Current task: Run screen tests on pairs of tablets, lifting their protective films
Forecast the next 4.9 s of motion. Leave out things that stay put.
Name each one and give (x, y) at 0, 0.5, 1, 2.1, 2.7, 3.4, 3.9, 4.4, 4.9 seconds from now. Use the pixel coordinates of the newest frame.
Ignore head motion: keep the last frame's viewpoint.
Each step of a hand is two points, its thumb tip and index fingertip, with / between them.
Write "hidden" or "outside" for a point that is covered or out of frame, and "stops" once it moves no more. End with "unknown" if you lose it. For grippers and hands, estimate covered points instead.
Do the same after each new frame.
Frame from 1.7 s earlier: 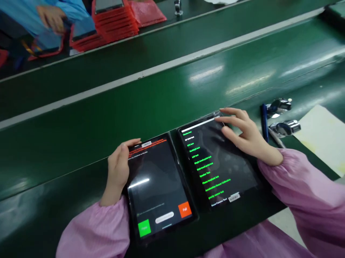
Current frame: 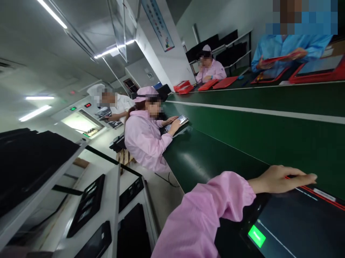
black tablet: (302, 226) (302, 226) (302, 226) (302, 226) (302, 226) (302, 226) (302, 226) (302, 226) (301, 236)
left hand: (310, 177)/(316, 185) (320, 180)/(316, 192) (271, 188)/(267, 181) (250, 216)/(248, 200) (281, 193)/(283, 178) (286, 186)/(289, 182) (287, 188)/(289, 186) (287, 165)/(285, 164) (298, 179)/(291, 168)

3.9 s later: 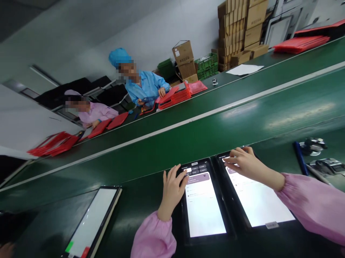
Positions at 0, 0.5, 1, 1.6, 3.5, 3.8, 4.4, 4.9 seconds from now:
black tablet: (204, 201) (204, 201) (203, 196) (204, 194) (199, 134) stops
black tablet: (258, 192) (258, 192) (253, 184) (253, 184) (228, 124) stops
black tablet: (93, 221) (93, 221) (93, 221) (93, 221) (177, 197) (225, 196) stops
clear protective film: hidden hidden hidden hidden (178, 196) (226, 196) (228, 194) (222, 200)
left hand: (186, 175)/(188, 172) (177, 163)/(181, 160) (186, 165)/(184, 160) (192, 174)/(188, 163) (179, 189)/(170, 184) (214, 187)/(197, 178) (217, 199)/(202, 180) unknown
right hand: (224, 161)/(223, 163) (248, 146)/(242, 141) (249, 150)/(243, 141) (251, 157)/(245, 142) (247, 184)/(238, 176) (234, 173)/(226, 161) unknown

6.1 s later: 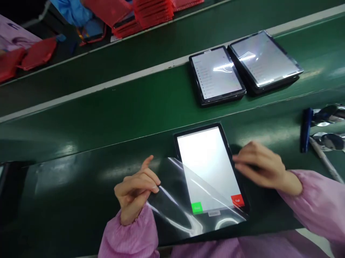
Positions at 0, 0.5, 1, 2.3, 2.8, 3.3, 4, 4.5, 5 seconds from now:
clear protective film: (186, 197) (185, 190) (192, 180) (204, 112) (207, 119) (210, 120) (190, 100) (192, 105) (193, 109)
left hand: (152, 187)/(155, 192) (151, 181)/(149, 186) (152, 171)/(155, 151) unknown
right hand: (236, 166)/(231, 168) (237, 232)/(228, 231) (228, 217)/(225, 216) (218, 110)/(226, 113) (219, 112)/(226, 115) (227, 114)/(228, 119) unknown

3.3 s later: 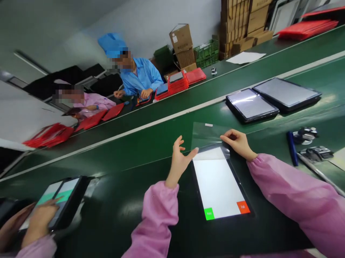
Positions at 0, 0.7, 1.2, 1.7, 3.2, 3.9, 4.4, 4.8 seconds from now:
clear protective film: (210, 140) (197, 129) (198, 131) (198, 133) (228, 237) (215, 179) stops
left hand: (194, 146)/(183, 137) (193, 141)/(188, 142) (195, 145)/(190, 146) (196, 146)/(191, 147) (219, 252)/outside (178, 153)/(184, 153) (184, 164)/(186, 160) (184, 166)/(185, 160)

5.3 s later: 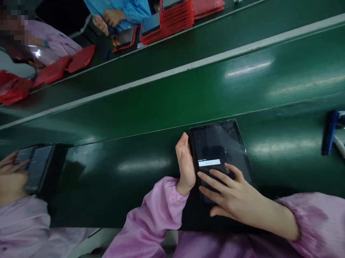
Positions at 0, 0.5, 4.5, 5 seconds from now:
black tablet: (221, 159) (221, 159) (220, 165) (226, 165)
clear protective film: (221, 159) (221, 159) (220, 165) (226, 165)
left hand: (181, 147)/(185, 137) (182, 149)/(186, 136) (205, 180)/(195, 157) (202, 166)/(192, 140)
right hand: (205, 213)/(200, 190) (238, 196)/(228, 184) (245, 122)/(231, 117) (245, 123)/(234, 117)

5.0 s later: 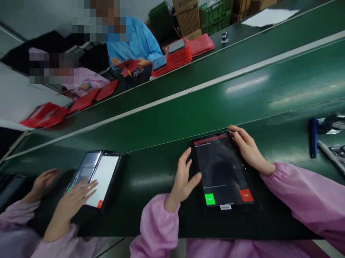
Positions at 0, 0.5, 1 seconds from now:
left hand: (200, 170)/(192, 149) (196, 156)/(197, 150) (201, 154)/(200, 146)

